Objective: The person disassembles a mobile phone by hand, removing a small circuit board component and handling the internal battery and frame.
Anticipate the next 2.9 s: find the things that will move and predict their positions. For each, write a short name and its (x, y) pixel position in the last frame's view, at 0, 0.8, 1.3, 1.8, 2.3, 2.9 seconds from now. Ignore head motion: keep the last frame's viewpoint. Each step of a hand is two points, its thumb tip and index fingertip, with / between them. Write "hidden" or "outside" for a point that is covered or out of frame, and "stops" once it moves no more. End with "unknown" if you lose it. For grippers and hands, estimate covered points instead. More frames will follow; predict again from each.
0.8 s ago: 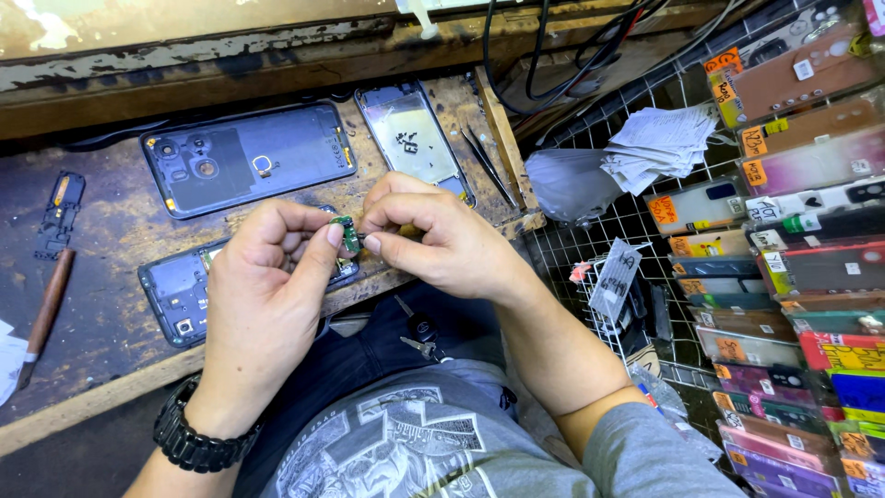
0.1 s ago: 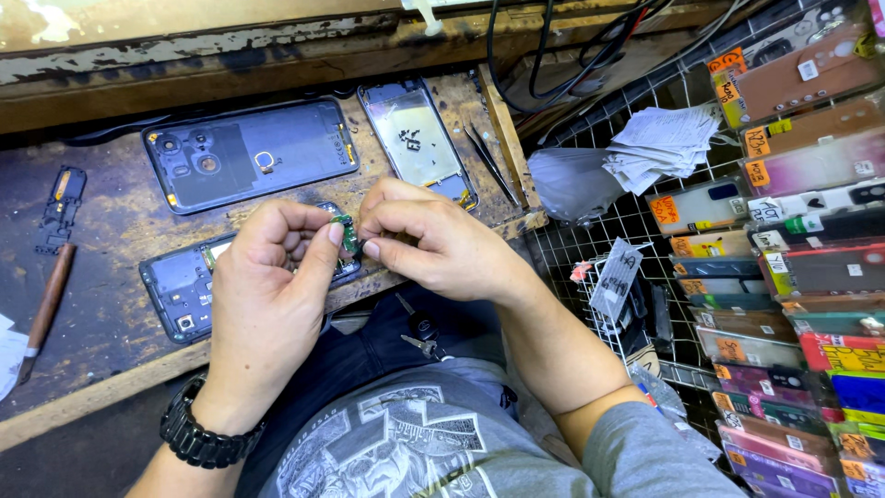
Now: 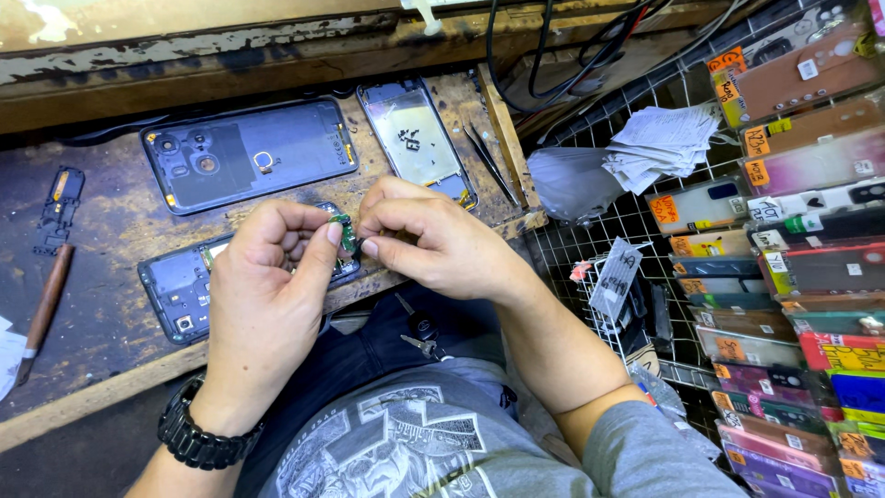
small green circuit board: (344, 237) (347, 243) (347, 242) (338, 244) (327, 244) (322, 250)
left hand: (334, 230)/(331, 226) (336, 235)/(335, 233) (339, 237)/(336, 233) (325, 235)/(322, 230) (312, 243)/(307, 230) (308, 263)/(309, 241)
right hand: (368, 250)/(370, 243) (369, 257)/(367, 251) (364, 256)/(367, 249) (359, 259)/(354, 247) (354, 259)/(347, 241) (348, 261)/(344, 239)

